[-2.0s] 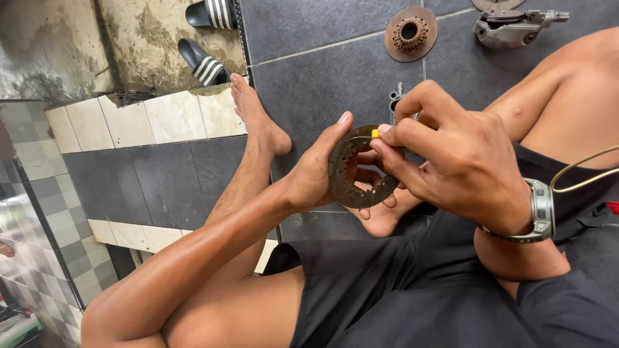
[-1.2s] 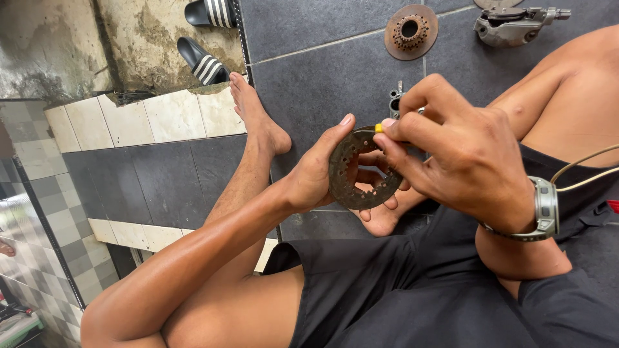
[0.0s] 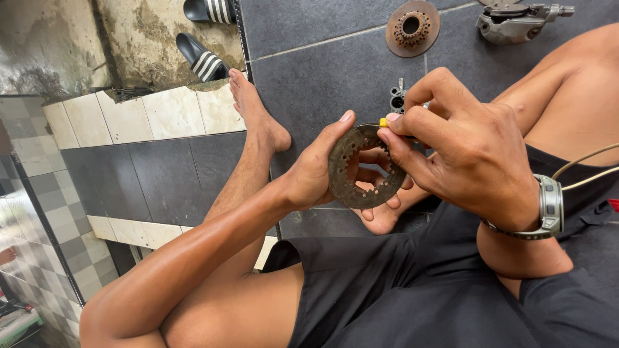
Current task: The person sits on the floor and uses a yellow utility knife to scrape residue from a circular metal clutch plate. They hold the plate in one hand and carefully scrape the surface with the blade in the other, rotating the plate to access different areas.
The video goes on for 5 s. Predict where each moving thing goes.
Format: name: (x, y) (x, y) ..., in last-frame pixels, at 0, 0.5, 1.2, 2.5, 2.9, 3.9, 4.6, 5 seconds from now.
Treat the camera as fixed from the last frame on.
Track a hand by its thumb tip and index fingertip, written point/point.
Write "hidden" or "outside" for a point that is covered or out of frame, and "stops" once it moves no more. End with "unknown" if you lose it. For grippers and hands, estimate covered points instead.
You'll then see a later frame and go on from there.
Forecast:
yellow utility knife: (413, 123) (410, 125) (408, 128) (411, 128) (413, 131) (416, 136) (415, 134) (415, 141)
left hand: (354, 111)/(405, 148) (355, 110)/(402, 151) (358, 108)/(402, 156) (356, 110)/(402, 158) (358, 114)/(395, 164) (362, 118)/(400, 166) (363, 119)/(398, 169) (364, 120)/(399, 176)
right hand: (386, 126)/(406, 132) (382, 127)/(403, 131) (380, 131)/(405, 137) (384, 132)/(409, 138) (384, 136)/(409, 144) (388, 137)/(411, 149) (384, 138)/(409, 146) (388, 147)/(408, 150)

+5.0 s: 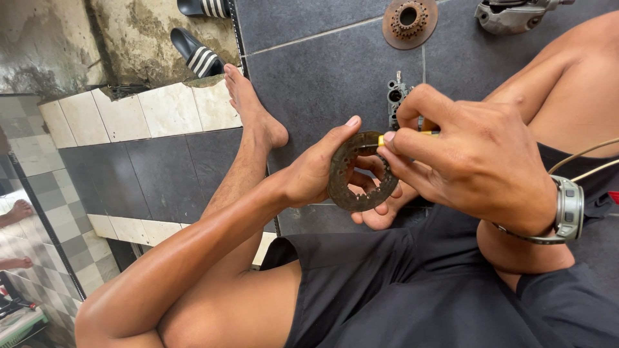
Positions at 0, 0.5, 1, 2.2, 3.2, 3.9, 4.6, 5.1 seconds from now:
dark metal clutch plate: (364, 171) (365, 172) (362, 172) (360, 172) (357, 176) (342, 196) (329, 305) outside
yellow utility knife: (412, 136) (412, 132) (411, 133) (408, 133) (406, 144) (406, 166) (472, 235) (531, 297)
left hand: (359, 115)/(396, 172) (361, 116)/(401, 169) (359, 115)/(397, 168) (356, 116)/(397, 168) (354, 120)/(395, 174) (335, 145)/(379, 194) (289, 344)/(383, 258) outside
right hand: (384, 142)/(405, 146) (385, 134)/(407, 142) (381, 137)/(404, 142) (378, 136)/(404, 139) (376, 148)/(400, 148) (368, 164)/(384, 154) unknown

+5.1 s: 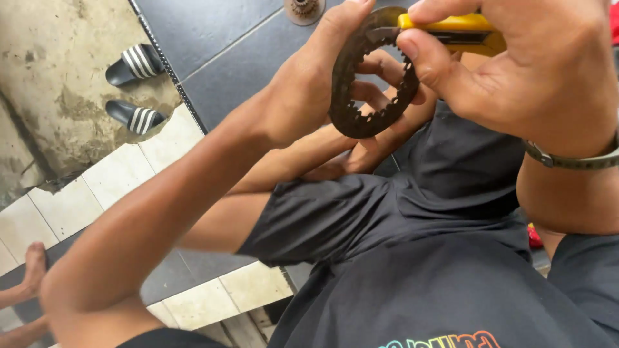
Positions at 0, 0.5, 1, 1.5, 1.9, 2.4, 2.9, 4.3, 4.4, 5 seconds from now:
dark metal clutch plate: (375, 73) (395, 114) (384, 156) (377, 176) (377, 177) (379, 178) (377, 178) stops
yellow utility knife: (451, 31) (430, 86) (403, 132) (393, 153) (393, 153) (395, 151) (391, 157) (391, 155) (391, 154) (387, 156)
left hand: outside/(437, 64) (372, 80)/(426, 98) (348, 137)/(395, 117) (351, 158)/(391, 148) (351, 159)/(394, 154) (357, 162)/(393, 154) (355, 161)/(391, 149) (353, 158)/(393, 149) (352, 157)/(395, 150) (351, 162)/(387, 146)
right hand: (408, 28)/(426, 12) (405, 88)/(414, 82) (386, 137)/(387, 130) (377, 153)/(380, 152) (377, 151)/(383, 154) (379, 149)/(388, 152) (376, 155)/(383, 159) (375, 153)/(382, 154) (374, 151)/(382, 154) (370, 156)/(375, 155)

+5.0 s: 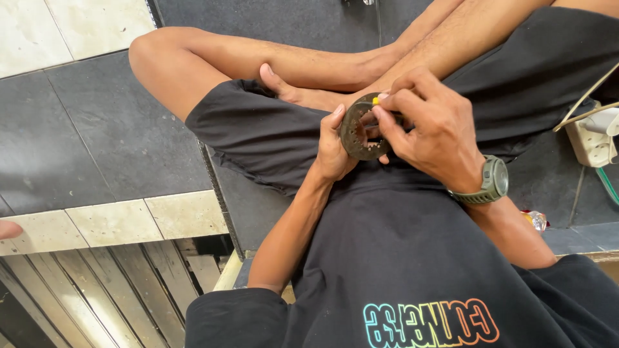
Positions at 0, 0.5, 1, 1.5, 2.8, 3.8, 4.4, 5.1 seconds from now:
dark metal clutch plate: (368, 127) (370, 124) (365, 121) (366, 122) (365, 80) (373, 105) stops
yellow utility knife: (397, 109) (398, 106) (398, 100) (394, 101) (408, 55) (412, 83) (408, 82) (417, 73)
left hand: (343, 104)/(390, 98) (347, 100)/(393, 94) (333, 99)/(397, 98) (343, 101)/(392, 96) (330, 63)/(391, 49) (330, 76)/(404, 73) (335, 73)/(405, 76) (336, 74)/(403, 87)
right hand: (376, 102)/(383, 104) (380, 101)/(387, 102) (377, 89)/(385, 93) (375, 91)/(383, 95) (381, 42)/(392, 46) (387, 76)/(393, 74) (382, 74)/(391, 73) (393, 64)/(401, 65)

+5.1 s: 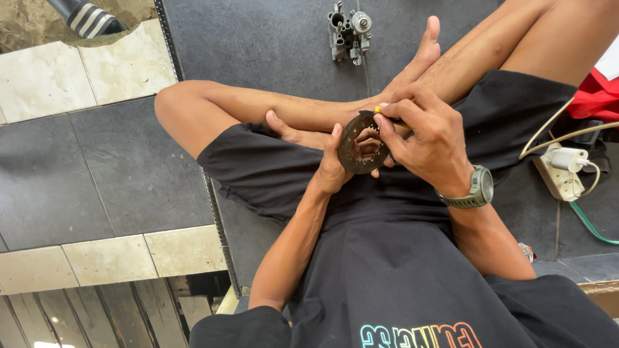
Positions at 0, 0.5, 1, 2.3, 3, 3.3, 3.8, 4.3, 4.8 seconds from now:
yellow utility knife: (397, 119) (391, 121) (386, 128) (391, 121) (383, 127) (383, 127) (391, 121) (386, 125) (382, 127)
left hand: (331, 119)/(388, 130) (337, 122)/(386, 118) (338, 121)/(389, 118) (338, 122)/(384, 115) stops
right hand: (378, 112)/(384, 112) (372, 114)/(379, 113) (368, 122)/(373, 121) (371, 113)/(378, 114) (364, 119)/(371, 120) (364, 119)/(370, 119) (373, 113)/(380, 112) (368, 117)/(374, 118) (365, 119)/(371, 119)

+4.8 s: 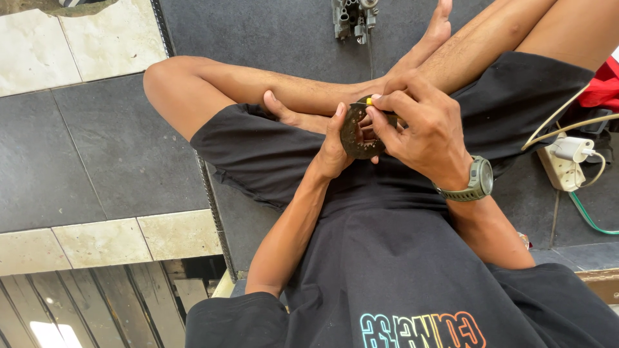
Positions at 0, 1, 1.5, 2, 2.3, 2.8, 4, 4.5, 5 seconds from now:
yellow utility knife: (390, 111) (411, 99) (387, 114) (383, 116) (384, 114) (381, 117) (379, 117) (378, 119) (381, 114)
left hand: (342, 106)/(389, 101) (340, 103)/(393, 99) (340, 103)/(390, 97) (334, 102)/(386, 96) (340, 102)/(387, 94) (339, 99)/(388, 101) (339, 103)/(385, 108) stops
right hand: (372, 102)/(378, 103) (392, 90)/(398, 87) (368, 105)/(374, 106) (364, 108)/(370, 107) (364, 106)/(372, 107) (362, 110)/(369, 109) (358, 110)/(366, 109) (358, 111)/(365, 111) (363, 105)/(370, 108)

